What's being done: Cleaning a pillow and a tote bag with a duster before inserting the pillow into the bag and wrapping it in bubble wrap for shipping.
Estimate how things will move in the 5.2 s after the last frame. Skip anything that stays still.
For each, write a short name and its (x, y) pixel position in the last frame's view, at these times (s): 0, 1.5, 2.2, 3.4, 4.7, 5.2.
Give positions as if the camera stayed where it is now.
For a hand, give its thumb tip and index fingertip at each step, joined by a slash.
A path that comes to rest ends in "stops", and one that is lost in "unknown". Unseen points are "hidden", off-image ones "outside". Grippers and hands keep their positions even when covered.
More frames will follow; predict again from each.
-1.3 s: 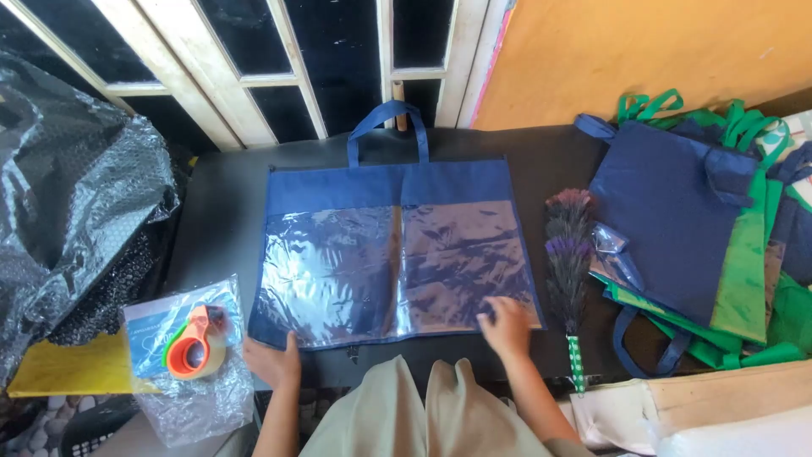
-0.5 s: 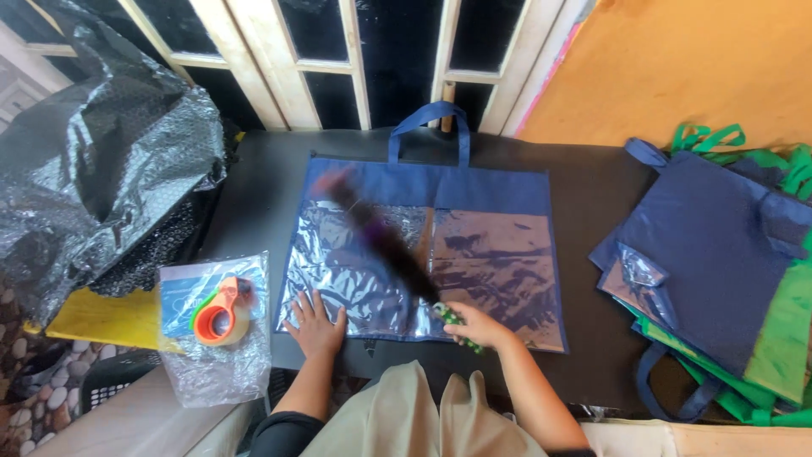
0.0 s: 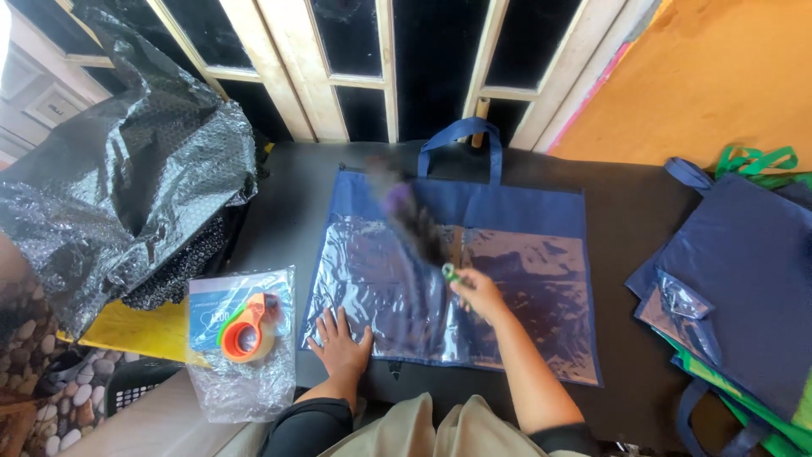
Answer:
feather duster with green handle: (420, 231) (528, 240) (474, 241) (510, 299) (723, 305) (722, 326)
left hand: (368, 328)/(340, 307) (368, 327)/(341, 306) (369, 326)/(341, 307) (369, 325)/(341, 306) (358, 320)/(343, 310) (342, 259)/(309, 260)
right hand: (453, 287)/(452, 273) (543, 311)/(545, 307) (506, 316)/(508, 303) (555, 378)/(555, 361) (707, 383)/(722, 384) (584, 276)/(609, 284)

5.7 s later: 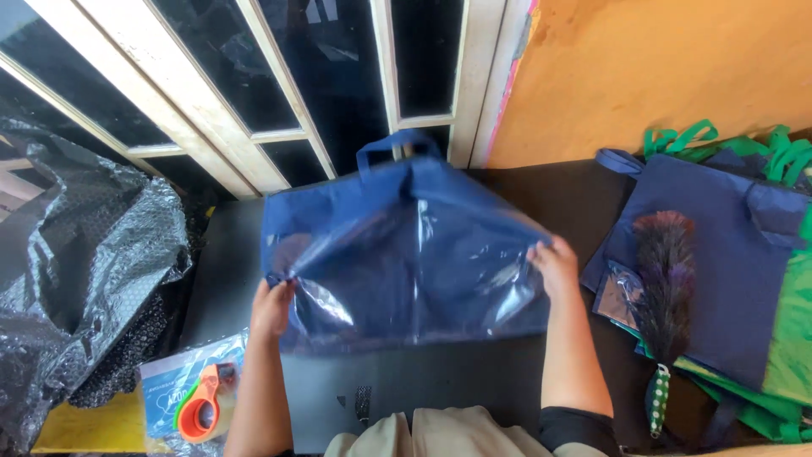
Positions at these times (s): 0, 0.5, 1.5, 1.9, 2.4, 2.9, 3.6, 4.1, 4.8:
navy tote bag with clear plastic panel: (416, 254) (413, 258) (406, 289) stops
feather duster with green handle: (664, 307) (664, 307) (664, 307) (664, 299) (580, 213) (355, 268) (374, 236) (374, 239) (386, 325)
left hand: (285, 281)/(282, 273) (216, 288)/(247, 267) (276, 363)/(261, 341) (379, 361)/(385, 354) (368, 412)/(341, 359) (360, 418)/(333, 366) (361, 416)/(334, 365) (359, 416)/(333, 363) (353, 422)/(327, 363)
right hand: (539, 241)/(544, 234) (613, 259)/(588, 258) (542, 347)/(547, 336) (634, 387)/(665, 399) (565, 318)/(583, 310) (424, 296)/(421, 279) (418, 287)/(416, 275) (420, 286)/(420, 279) (476, 343)/(471, 337)

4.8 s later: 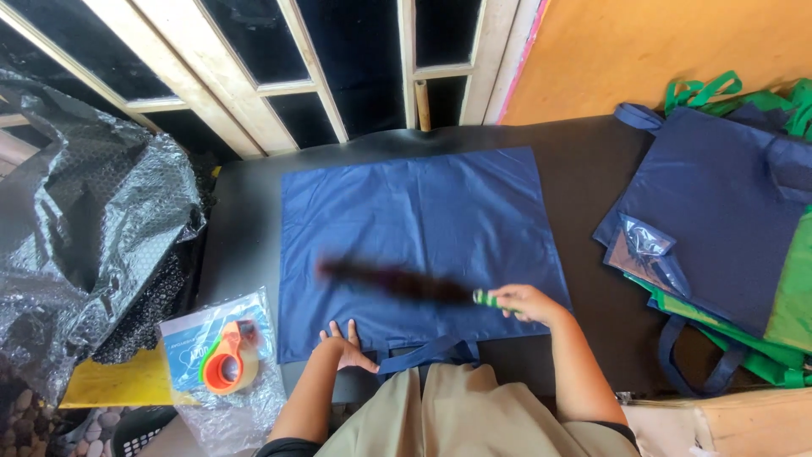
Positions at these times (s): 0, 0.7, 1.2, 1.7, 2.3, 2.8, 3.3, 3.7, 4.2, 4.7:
navy tote bag with clear plastic panel: (417, 246) (417, 246) (417, 246) (417, 246) (417, 246) (417, 246) (421, 259) (410, 263) (348, 193) (357, 254)
feather duster with green handle: (412, 284) (445, 248) (480, 272) (481, 301) (487, 291) (727, 205) (730, 224) stops
left hand: (382, 376)/(350, 323) (384, 361)/(350, 324) (385, 361)/(352, 324) (390, 348)/(372, 324) (460, 377)/(432, 323) (460, 373)/(431, 323) (485, 352)/(466, 295) (466, 270)/(459, 270) (261, 306)/(289, 262) (289, 326)/(304, 322)
right hand: (498, 301)/(492, 296) (519, 289)/(516, 283) (565, 314)/(562, 308) (575, 326)/(571, 318) (575, 324)/(571, 319) (683, 293)/(725, 304) (512, 299)/(520, 284) (442, 351)/(461, 301) (519, 303)/(548, 285) (430, 308)/(446, 301)

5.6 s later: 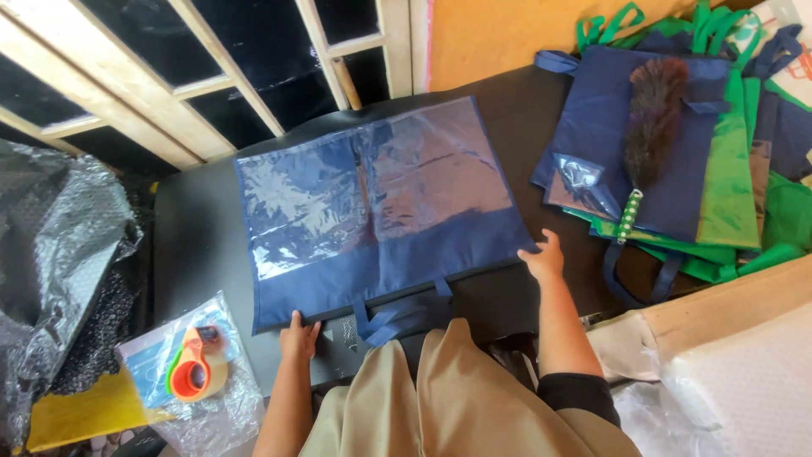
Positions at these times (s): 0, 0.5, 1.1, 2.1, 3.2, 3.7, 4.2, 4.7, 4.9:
left hand: (293, 311)/(298, 322) (325, 283)/(296, 283) (508, 267)/(508, 250) (507, 260)/(504, 260) (439, 325)/(429, 314) (416, 297)/(409, 292) (432, 321)/(433, 312) (399, 295)/(406, 298) (407, 325)/(405, 293)
right hand: (519, 255)/(545, 233) (520, 255)/(528, 252) (520, 261)/(522, 253) (527, 254)/(525, 255) (446, 285)/(443, 274) stops

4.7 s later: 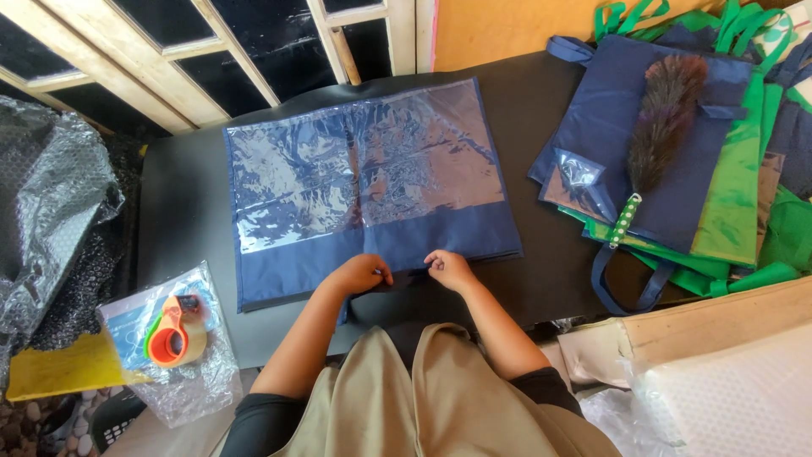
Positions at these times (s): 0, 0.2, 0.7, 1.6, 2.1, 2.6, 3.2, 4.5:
left hand: (384, 277)/(390, 281) (389, 308)/(391, 275) (436, 311)/(432, 296) (417, 281)/(414, 268) (425, 277)/(423, 264) (418, 272)/(418, 273) (350, 300)/(355, 290) (249, 316)/(244, 321)

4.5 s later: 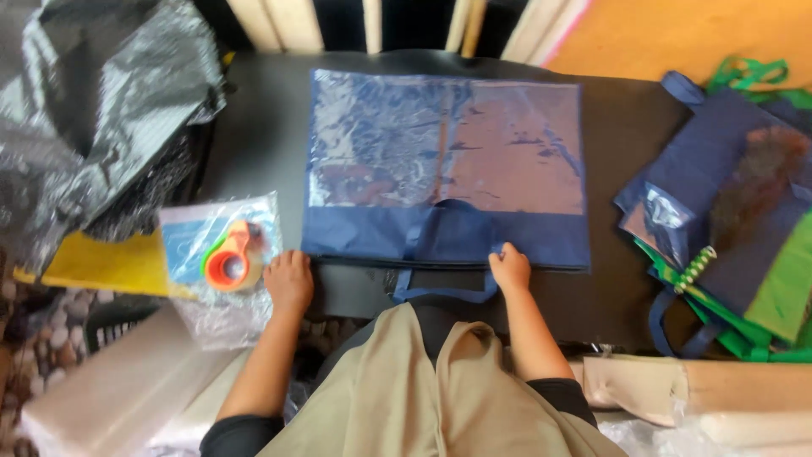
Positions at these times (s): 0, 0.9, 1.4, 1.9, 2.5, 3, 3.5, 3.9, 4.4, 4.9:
navy tote bag with clear plastic panel: (441, 171) (412, 175) (412, 175) (412, 175) (412, 175) (412, 175) (412, 175) (412, 175) (428, 247) (410, 267)
white pillow in clear plastic: (755, 435) (755, 435) outside outside (503, 203) (507, 187) (435, 159) (435, 155) (430, 158) (428, 184)
left hand: (308, 259)/(301, 262) (401, 263)/(401, 260) (719, 437)/(768, 395) (630, 385)/(685, 351) (346, 231)/(368, 243) (390, 228)/(359, 210) (321, 224)/(300, 225) (317, 223)/(298, 225) (304, 228)/(296, 227) (300, 242)/(282, 228)
right hand: (494, 256)/(499, 259) (586, 320)/(595, 298) unknown

